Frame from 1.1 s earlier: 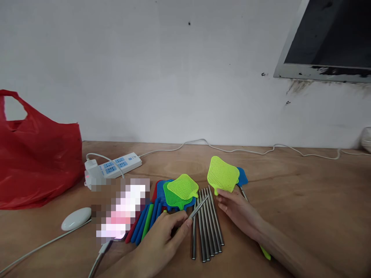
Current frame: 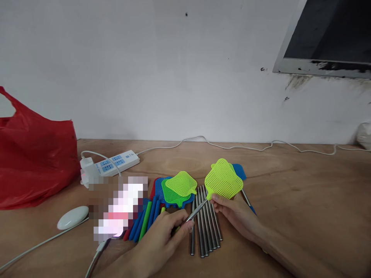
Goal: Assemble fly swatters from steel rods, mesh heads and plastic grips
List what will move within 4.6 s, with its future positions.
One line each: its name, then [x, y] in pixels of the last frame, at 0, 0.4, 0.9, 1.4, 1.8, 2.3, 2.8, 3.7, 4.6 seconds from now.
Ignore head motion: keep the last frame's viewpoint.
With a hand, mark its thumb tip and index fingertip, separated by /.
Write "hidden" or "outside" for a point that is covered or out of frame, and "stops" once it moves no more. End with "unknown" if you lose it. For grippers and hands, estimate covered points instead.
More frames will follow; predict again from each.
lime green mesh swatter head: [224, 182] [226, 178] [228, 181] [232, 176] [232, 178] [232, 176] [232, 164] [221, 174] [221, 175]
steel rod with lime green grip: [187, 220] [189, 217] [187, 218] [190, 211] [189, 208] [191, 211] [215, 213] [235, 216] [239, 227]
left hand: [194, 221]/[184, 238] [194, 221]/[182, 241] [191, 220]/[181, 239] [191, 216]/[184, 232] [186, 214]/[184, 223] [190, 217]/[189, 227] [192, 217]/[182, 239] [188, 220]/[182, 236] [165, 198]/[159, 205]
right hand: [213, 195]/[214, 190] [219, 184]/[218, 182] [218, 189]/[217, 186] [223, 183]/[222, 182] [222, 186]/[222, 185] [221, 185]/[220, 188] [223, 182]/[223, 191] [225, 188]/[228, 192] [217, 204]/[222, 208]

